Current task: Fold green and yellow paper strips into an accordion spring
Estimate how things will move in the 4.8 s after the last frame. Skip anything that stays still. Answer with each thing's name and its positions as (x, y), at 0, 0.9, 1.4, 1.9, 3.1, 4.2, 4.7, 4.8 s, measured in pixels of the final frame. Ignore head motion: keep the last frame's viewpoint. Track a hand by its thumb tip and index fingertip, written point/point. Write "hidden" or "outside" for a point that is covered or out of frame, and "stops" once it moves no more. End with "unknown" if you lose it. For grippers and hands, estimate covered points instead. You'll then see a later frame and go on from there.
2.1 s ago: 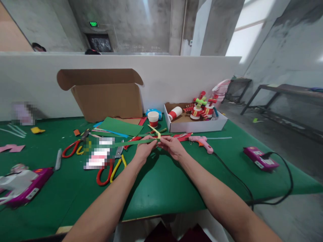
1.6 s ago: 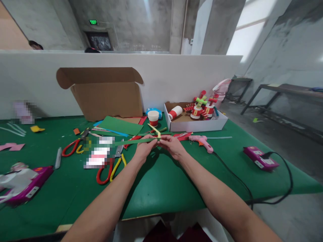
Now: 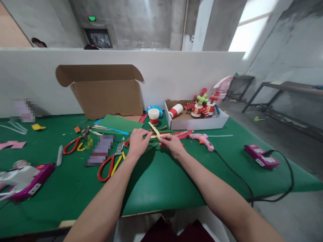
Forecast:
green and yellow interfolded paper strips: (158, 137) (161, 137) (162, 141) (170, 136) (158, 137) stops
left hand: (153, 132)/(152, 137) (159, 139)/(161, 140) (159, 140)/(163, 140) (155, 135)/(155, 138) (160, 136)/(157, 138) stops
right hand: (157, 139)/(159, 139) (158, 139)/(159, 139) (160, 137)/(160, 137) (167, 130)/(168, 129) (158, 135)/(160, 136) stops

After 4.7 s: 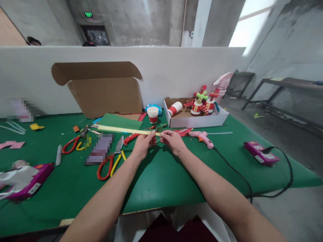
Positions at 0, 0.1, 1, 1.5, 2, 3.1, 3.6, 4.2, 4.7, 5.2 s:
left hand: (158, 131)/(155, 136) (160, 133)/(157, 136) (165, 139)/(162, 139) (162, 136)/(157, 138) (159, 134)/(157, 135) (160, 134)/(157, 136) (161, 136)/(158, 137) stops
right hand: (158, 134)/(161, 134) (158, 133)/(161, 134) (158, 136)/(162, 136) (161, 132)/(164, 134) (157, 135)/(162, 137) (157, 136)/(161, 137) (158, 136)/(161, 137) (164, 128)/(164, 127) (160, 138)/(162, 138) (158, 139)/(159, 138)

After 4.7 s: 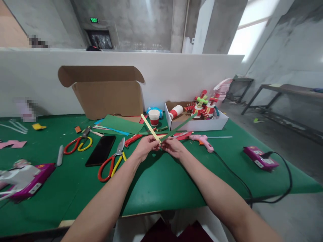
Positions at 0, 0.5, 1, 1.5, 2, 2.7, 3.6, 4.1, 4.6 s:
left hand: (164, 141)/(161, 141) (164, 140)/(159, 141) (164, 139)/(159, 141) (164, 139)/(161, 140) (161, 139)/(159, 137) stops

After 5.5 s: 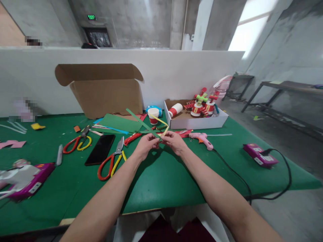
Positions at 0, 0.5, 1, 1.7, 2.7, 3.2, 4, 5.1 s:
right hand: (160, 137)/(162, 136) (168, 127)/(169, 128) (158, 139)/(160, 139) (157, 139)/(159, 139) (158, 137)/(158, 136) (159, 135)/(161, 134) (158, 136)/(162, 137) (158, 136)/(162, 139)

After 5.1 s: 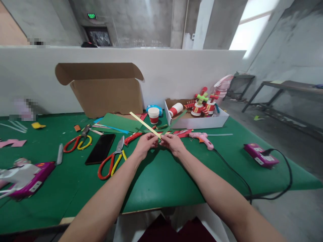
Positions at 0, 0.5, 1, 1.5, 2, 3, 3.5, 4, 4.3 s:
right hand: (158, 135)/(162, 138) (156, 137)/(161, 139) (157, 137)/(158, 138) (159, 136)/(161, 137) (158, 136)/(160, 136) (158, 136)/(159, 136) (158, 137)/(160, 136) (169, 126)/(169, 127) (159, 139)/(158, 137)

